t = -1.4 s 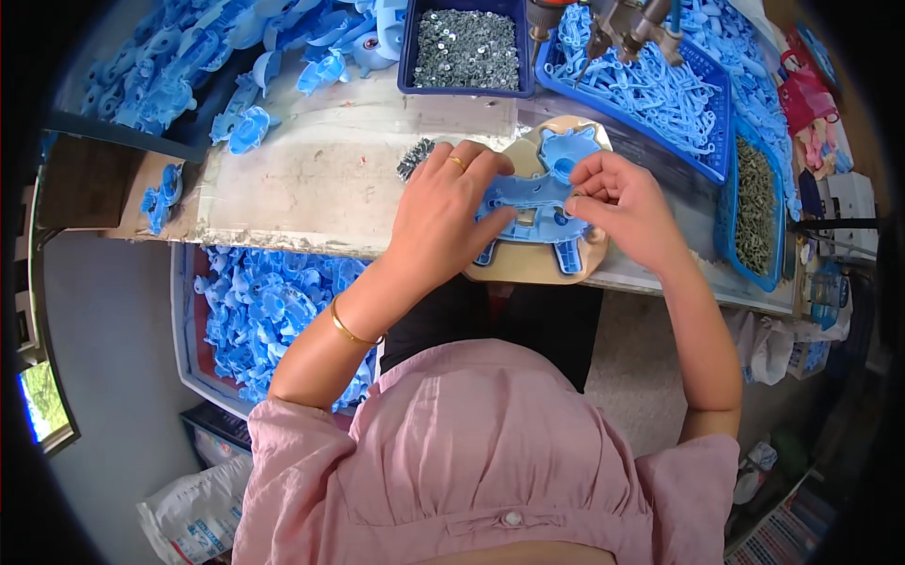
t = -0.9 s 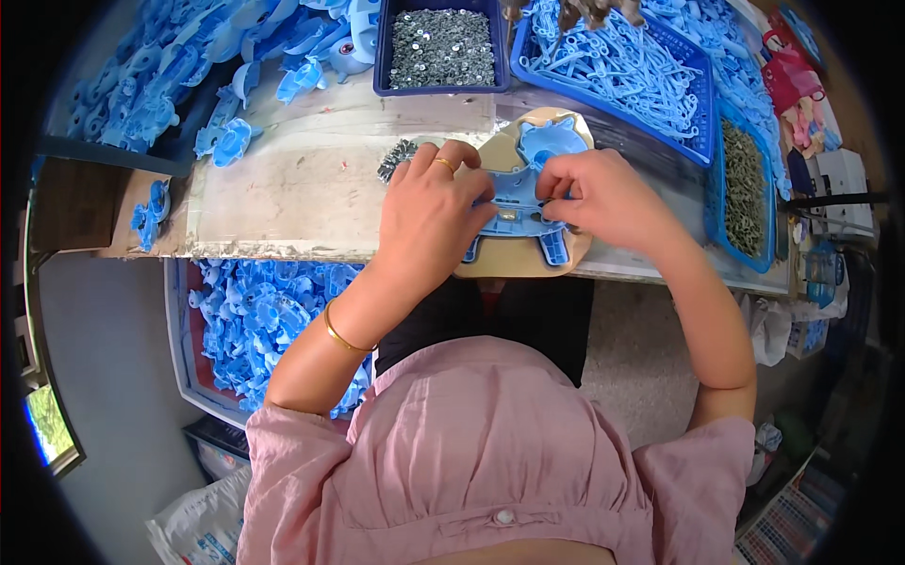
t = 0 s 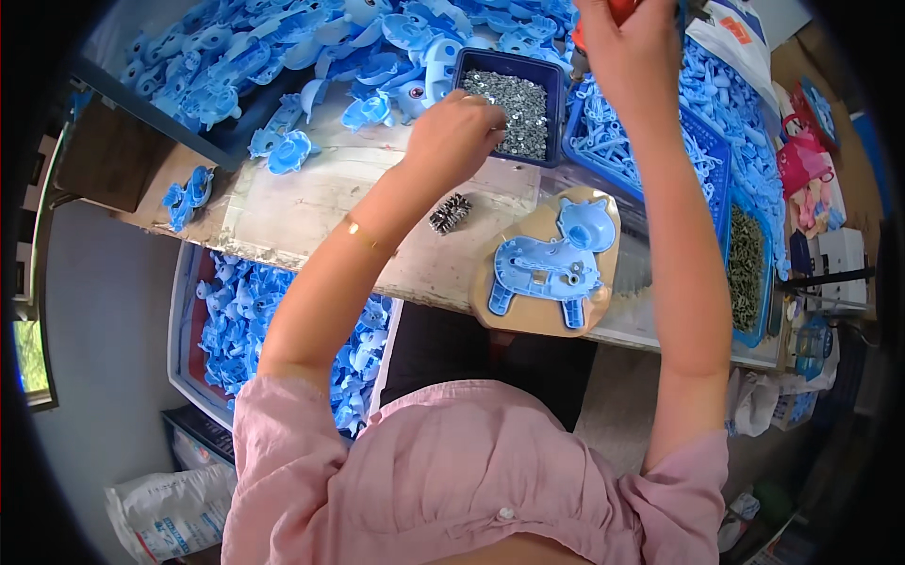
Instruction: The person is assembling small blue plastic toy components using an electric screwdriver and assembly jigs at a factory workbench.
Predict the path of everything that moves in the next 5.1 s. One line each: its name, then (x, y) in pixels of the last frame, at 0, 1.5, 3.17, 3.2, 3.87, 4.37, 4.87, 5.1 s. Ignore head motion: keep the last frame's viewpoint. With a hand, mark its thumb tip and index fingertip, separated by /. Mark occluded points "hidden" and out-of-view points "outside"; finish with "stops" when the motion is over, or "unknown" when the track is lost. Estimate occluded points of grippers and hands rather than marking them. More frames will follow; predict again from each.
orange electric screwdriver: (605, 14) (666, 116) (629, 130) (626, 130) (617, 139) (562, 69) stops
black and silver screwdriver with blue hose: (644, 116) (644, 116) (644, 116) (644, 116) (644, 116) (644, 116) (716, 178) (704, 193)
blue toy body shell: (552, 261) (552, 263) (549, 267) (548, 267) (545, 265) (572, 266) (551, 256) (552, 256)
left hand: (497, 137)/(492, 127) (550, 273)/(546, 234) (530, 282)/(519, 216) (530, 282)/(517, 213) (526, 269)/(516, 214) (557, 313)/(568, 272) (552, 308)/(559, 287) (554, 304)/(557, 289)
right hand: outside (567, 161)/(552, 113) (535, 177)/(531, 143) (534, 176)/(530, 143) (528, 185)/(527, 167) unknown

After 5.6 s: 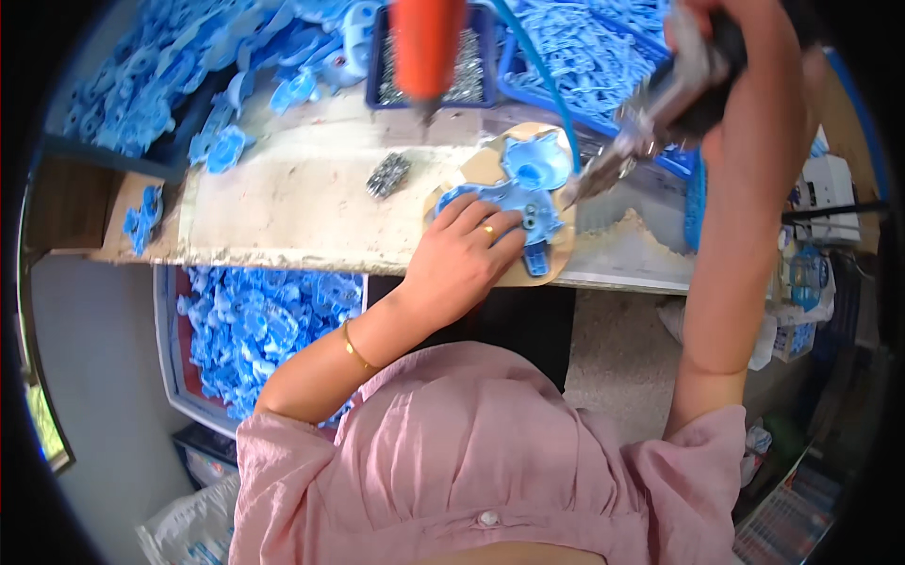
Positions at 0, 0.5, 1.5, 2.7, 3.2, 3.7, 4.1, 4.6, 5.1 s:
black and silver screwdriver with blue hose: (679, 92) outside stops
blue toy body shell: (512, 201) (292, 323) hidden hidden hidden hidden hidden hidden hidden
blue toy leg piece: hidden hidden (618, 205) (464, 198) (463, 201) (451, 225) (451, 229) (442, 247) (442, 247)
blue toy leg piece: hidden hidden hidden hidden hidden (606, 119) (529, 255) (523, 247) (527, 257)
left hand: (510, 254)/(513, 239) (269, 420)/(266, 376) (562, 243)/(592, 205) (430, 249)/(429, 213) (419, 258)/(426, 221) (431, 279)/(445, 253) (442, 266)/(456, 233) (337, 21)/outside (214, 15)/(191, 6)

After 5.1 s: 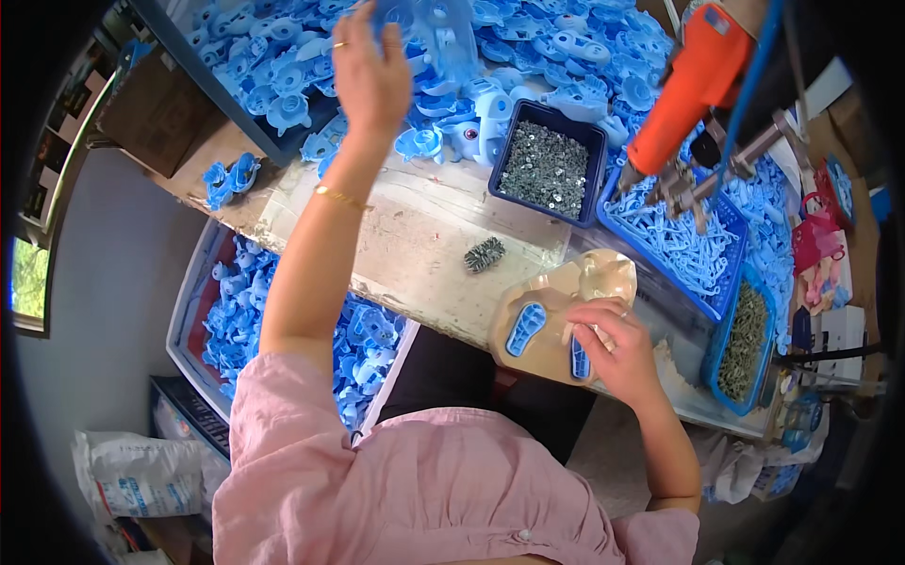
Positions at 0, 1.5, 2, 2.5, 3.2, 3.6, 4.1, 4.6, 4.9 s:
blue toy body shell: (431, 35) (569, 307) (571, 315) (586, 317) (573, 308) stops
thin blue plastic link rod: hidden hidden hidden (683, 276) (599, 337) (594, 337) (609, 347) hidden hidden
small metal spring: hidden hidden hidden hidden hidden (734, 341) (641, 362) hidden hidden
left hand: (398, 33)/(380, 8) (511, 339)/(538, 280) (525, 340)/(554, 293) (568, 340)/(603, 299) (585, 344)/(602, 328) (577, 343)/(591, 329) (614, 374)/(619, 340) (362, 212)/(350, 196) (219, 178)/(211, 182)
right hand: (578, 332)/(575, 316) (566, 350)/(551, 321) (686, 253)/(681, 243) (701, 286)/(696, 276) (727, 326)/(729, 322) (743, 337)/(742, 335) (661, 357)/(658, 345) (589, 325)/(582, 313) (612, 328)/(607, 321)

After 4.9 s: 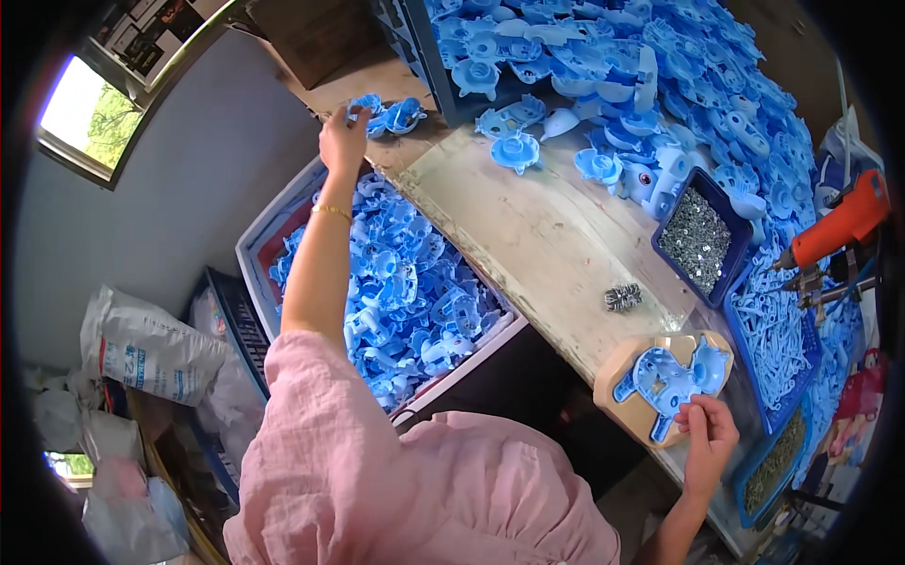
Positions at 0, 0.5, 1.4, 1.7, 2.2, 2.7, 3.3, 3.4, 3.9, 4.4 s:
thin blue plastic link rod: hidden hidden (693, 403) (689, 412) (694, 412) (689, 421) (690, 421) (696, 408) (679, 384) (673, 391)
small metal spring: hidden hidden hidden (787, 444) (779, 459) (710, 425) (700, 427) (704, 416) (685, 401) (676, 404)
left hand: (370, 110)/(358, 110) (358, 91)/(347, 99) (666, 382)/(660, 383) (664, 397)/(658, 394) (669, 408)/(666, 409) (673, 421)/(674, 410) (668, 424)/(668, 412) (672, 420)/(673, 404) (642, 382)/(670, 353) (641, 375)/(649, 367)
right hand: (695, 407)/(692, 400) (696, 421)/(693, 413) (784, 441)/(791, 431) (781, 445)/(784, 442) (782, 459)/(781, 453) (700, 426)/(694, 417) (689, 425)/(684, 420) (688, 420)/(688, 411) (675, 398)/(687, 381) (666, 405)/(671, 396)

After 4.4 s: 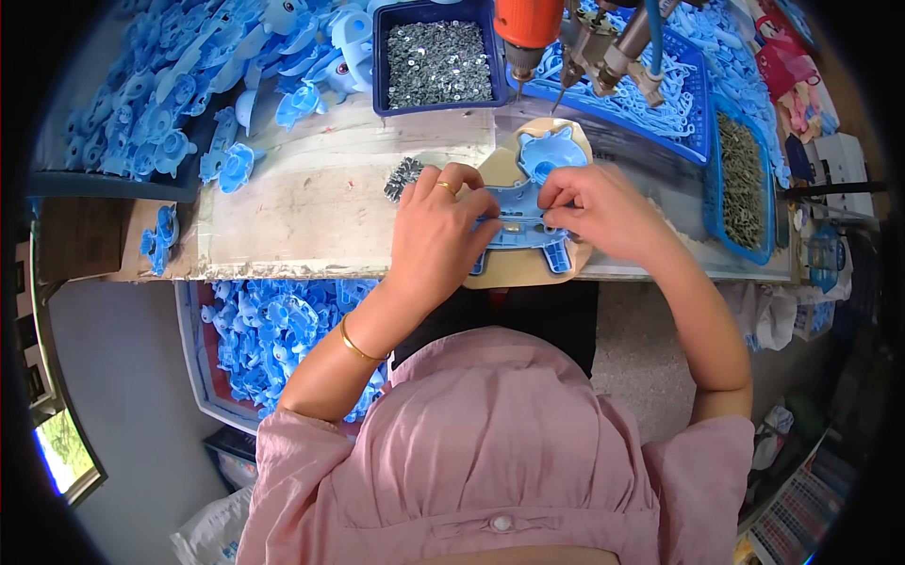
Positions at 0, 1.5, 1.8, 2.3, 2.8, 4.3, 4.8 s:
orange electric screwdriver: (527, 25) outside outside outside (575, 60) (553, 66) outside
black and silver screwdriver with blue hose: (619, 42) (619, 42) hidden hidden hidden hidden outside
blue toy body shell: (523, 209) (519, 207) (519, 207) (519, 207) (505, 214) (500, 218) (525, 208)
left hand: (491, 225)/(489, 212) (449, 78)/(440, 74) (504, 142)/(501, 131) (537, 184)/(530, 170) (505, 246)/(484, 161) (506, 234)/(483, 165) (519, 263)/(522, 230)
right hand: (550, 225)/(548, 213) outside (494, 21)/outside (505, 54)/outside (466, 149)/(470, 88) (459, 139)/(463, 117) unknown

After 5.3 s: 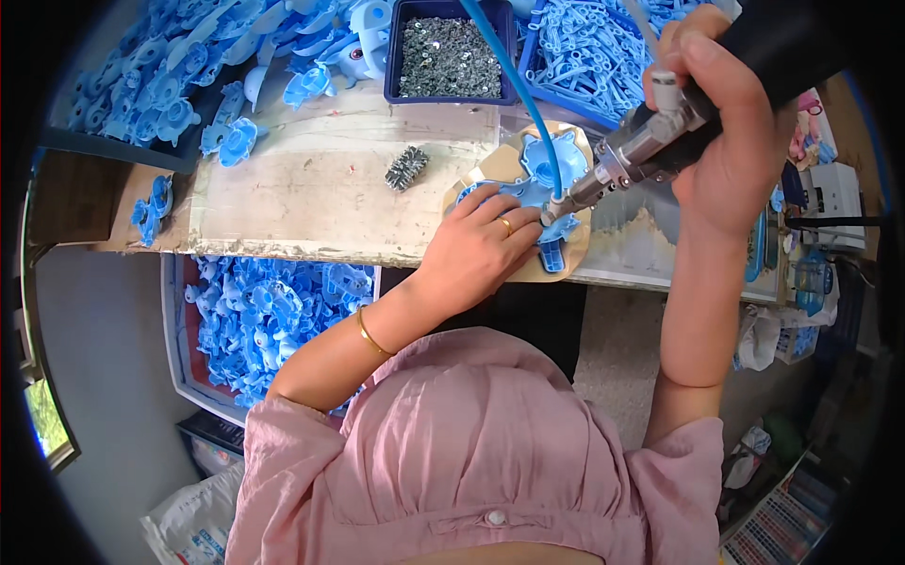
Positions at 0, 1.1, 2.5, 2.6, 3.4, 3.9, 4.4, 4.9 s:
black and silver screwdriver with blue hose: (693, 113) outside stops
blue toy body shell: hidden hidden hidden hidden hidden (317, 71) (317, 71) (284, 67)
blue toy leg piece: hidden hidden (494, 215) (490, 214) (475, 213) (476, 224) (478, 234) (478, 234)
blue toy leg piece: hidden hidden hidden hidden (721, 84) (546, 240) (546, 243) (550, 249)
left hand: (530, 251)/(535, 231) (264, 340)/(247, 294) (487, 237)/(495, 205) (483, 235)/(489, 203) (464, 250)/(477, 218) (470, 272)/(483, 247) (306, 101)/(300, 92) (266, 87)/(253, 98)
right hand: (710, 9)/outside (723, 96)/(726, 83) (708, 82)/(707, 66) (706, 85)/(703, 69) (723, 100)/(722, 91) (555, 280)/(550, 258) (568, 250)/(565, 239) (538, 235)/(535, 225)

